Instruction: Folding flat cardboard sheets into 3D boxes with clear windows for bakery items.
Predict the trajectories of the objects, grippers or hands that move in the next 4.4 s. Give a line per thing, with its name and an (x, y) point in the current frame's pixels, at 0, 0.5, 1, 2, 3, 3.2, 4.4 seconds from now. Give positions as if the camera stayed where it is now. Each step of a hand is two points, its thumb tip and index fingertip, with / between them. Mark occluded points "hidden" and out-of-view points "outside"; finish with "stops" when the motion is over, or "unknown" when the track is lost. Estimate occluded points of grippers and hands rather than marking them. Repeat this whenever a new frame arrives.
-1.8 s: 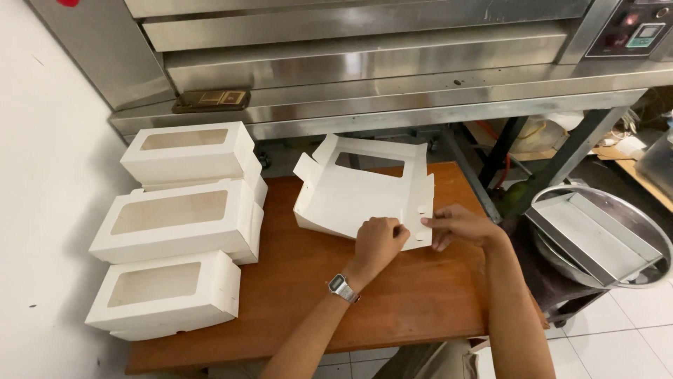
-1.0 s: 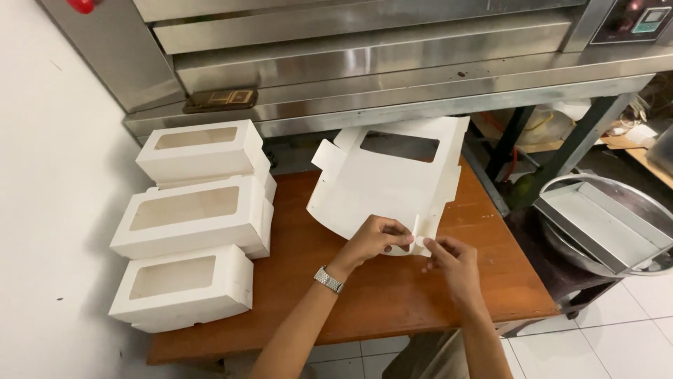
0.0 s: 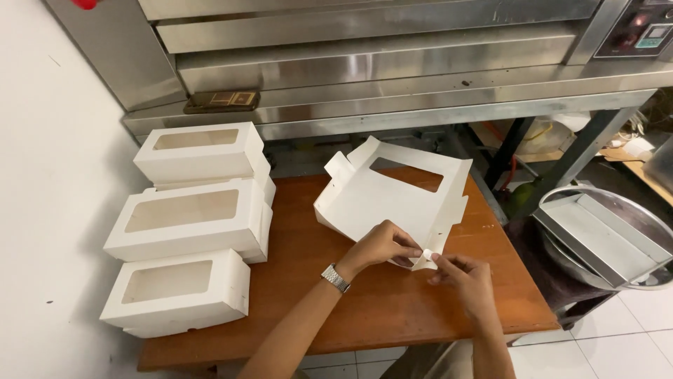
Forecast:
large white cardboard window box, partly folded: (393, 202) (398, 206) (399, 205) (401, 208) (403, 209) (406, 210) (407, 231)
left hand: (423, 256)/(423, 256) (421, 249)/(414, 256) (418, 250)/(415, 256) (416, 263)/(420, 258) (420, 264)/(421, 263) (422, 265)/(421, 265) (342, 208)/(313, 185)
right hand: (434, 256)/(430, 265) (424, 260)/(422, 271) (425, 258)/(424, 269) (422, 265)/(426, 284) (430, 266)/(420, 276) (424, 262)/(420, 277) (470, 246)/(489, 238)

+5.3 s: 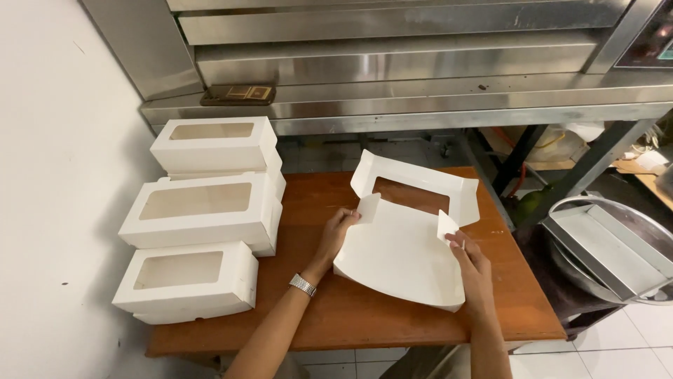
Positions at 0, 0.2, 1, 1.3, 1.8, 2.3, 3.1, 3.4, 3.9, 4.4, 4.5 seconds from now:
large white cardboard window box, partly folded: (408, 230) (408, 231) (410, 230) (413, 222) (413, 238) (414, 240) (404, 268) (388, 233) (385, 159) (383, 157) (379, 164)
left hand: (358, 215)/(355, 226) (356, 214)/(365, 211) (353, 211)/(359, 220) (352, 212)/(352, 206) (350, 217)/(355, 218) (353, 219)/(349, 234) (439, 274)/(454, 250) (467, 232)/(478, 224) (410, 158)/(422, 145) (382, 152)/(399, 137) (380, 155)/(397, 141)
right hand: (451, 243)/(443, 239) (458, 244)/(448, 241) (461, 245)/(450, 246) (466, 246)/(457, 248) (473, 241)/(473, 238) (468, 253)/(479, 267) (466, 257)/(470, 234) (468, 243)/(475, 203) (428, 147)/(435, 126) (412, 142)/(418, 129) (412, 151)/(419, 133)

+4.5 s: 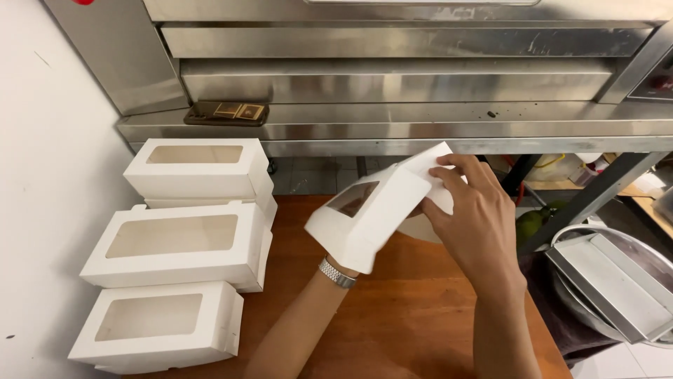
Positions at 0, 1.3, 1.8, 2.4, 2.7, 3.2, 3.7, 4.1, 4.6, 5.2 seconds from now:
large white cardboard window box, partly folded: (384, 205) (396, 207) (397, 207) (394, 215) (397, 214) (392, 205) (393, 200) (402, 230) (394, 266) (378, 268)
left hand: (385, 194)/(404, 177) (387, 180)/(399, 166) (396, 180)/(407, 169) (391, 182)/(407, 175) (392, 183)/(408, 175) (409, 185)/(414, 181) (403, 183)/(414, 175) (423, 229)/(434, 213) (415, 377)/(390, 320) (408, 344)/(402, 321)
right hand: (424, 197)/(433, 175) (436, 169)/(431, 174) (434, 172)/(429, 175) (436, 186)/(434, 190) (443, 191)/(441, 194) (423, 190)/(421, 193) (415, 237)/(415, 179) (469, 164)/(472, 156) (401, 205)/(439, 211) (431, 333)/(426, 308)

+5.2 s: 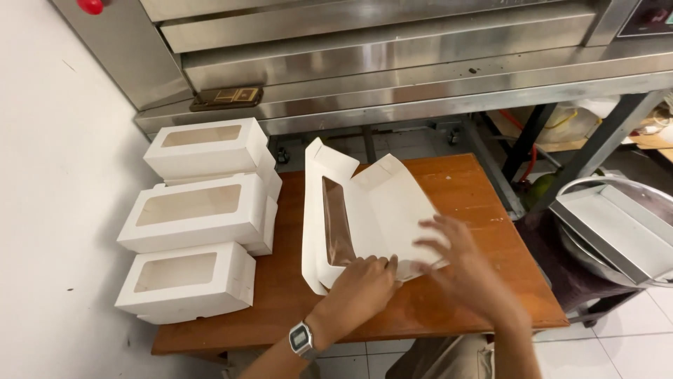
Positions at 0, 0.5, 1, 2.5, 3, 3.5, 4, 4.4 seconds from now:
large white cardboard window box, partly folded: (368, 219) (384, 216) (410, 215) (422, 214) (413, 210) (407, 208) (398, 224) (387, 229)
left hand: (398, 282)/(393, 263) (416, 297)/(427, 274) (391, 292)/(385, 250) (359, 205)/(398, 219) (379, 173)/(407, 185) (363, 163)/(388, 183) (361, 212)/(336, 163) (433, 290)/(406, 280)
right hand: (415, 267)/(412, 248) (429, 274)/(415, 252) (435, 272)/(416, 264) (404, 246)/(397, 248) (378, 261)/(380, 257) (395, 253)/(392, 222) (432, 266)/(434, 263) (430, 277)/(452, 270)

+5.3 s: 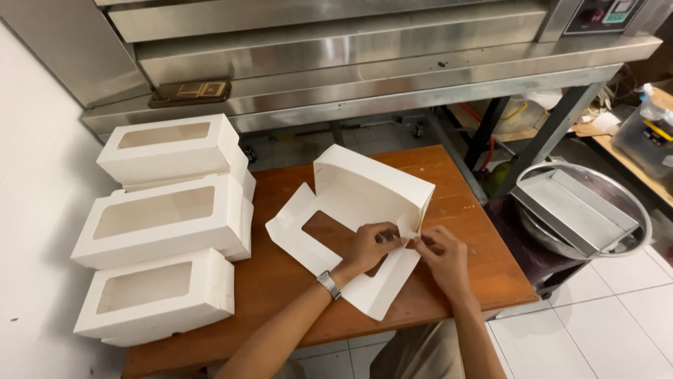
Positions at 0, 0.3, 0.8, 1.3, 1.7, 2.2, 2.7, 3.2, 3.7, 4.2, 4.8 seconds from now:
large white cardboard window box, partly folded: (357, 219) (355, 219) (355, 221) (353, 222) (353, 222) (352, 221) (354, 221) (357, 219) (375, 202) (387, 228) (352, 179)
left hand: (409, 240)/(402, 237) (407, 241)/(402, 239) (405, 241)/(403, 239) (402, 237)/(403, 234) (401, 239)/(404, 233) (404, 240)/(406, 232) (406, 239)/(412, 236) (403, 256)/(399, 260) (387, 271)/(380, 275) (317, 235)/(325, 233) (305, 189)/(301, 184)
right hand: (413, 239)/(415, 236) (416, 239)/(417, 238) (413, 239)/(415, 242) (409, 244)/(412, 245) (405, 244)/(408, 243) (406, 244)/(406, 244) (403, 247)/(411, 243) (421, 240)/(425, 232) (482, 230)/(453, 229) (462, 231)/(485, 205) (402, 169)/(400, 158)

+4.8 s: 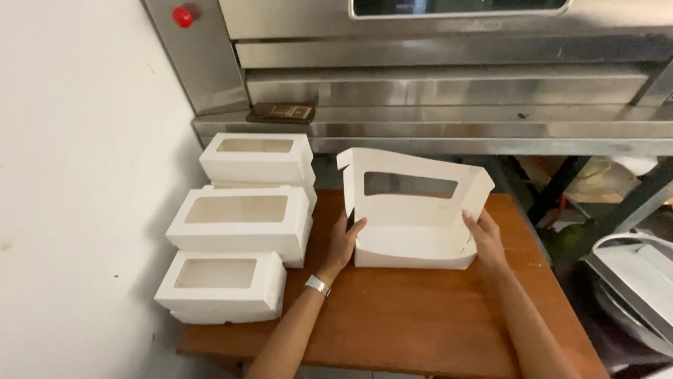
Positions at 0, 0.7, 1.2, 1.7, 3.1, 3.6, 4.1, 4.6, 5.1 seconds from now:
large white cardboard window box, partly folded: (412, 211) (416, 214) (435, 213) (429, 221) (420, 226) (421, 231) (419, 234) (423, 236) (460, 206)
left hand: (367, 211)/(363, 206) (355, 216)/(351, 195) (368, 219)/(373, 205) (361, 222)/(359, 197) (355, 191)/(361, 181) (365, 204)/(363, 183) (361, 201)/(361, 192) (360, 190)/(356, 185) (454, 171)/(457, 160)
right hand: (465, 210)/(464, 198) (488, 210)/(468, 211) (505, 211)/(493, 189) (504, 213)/(487, 211) (502, 217)/(499, 207) (494, 224)/(500, 202) (501, 218)/(495, 211) (496, 216)/(506, 200) (463, 170)/(476, 159)

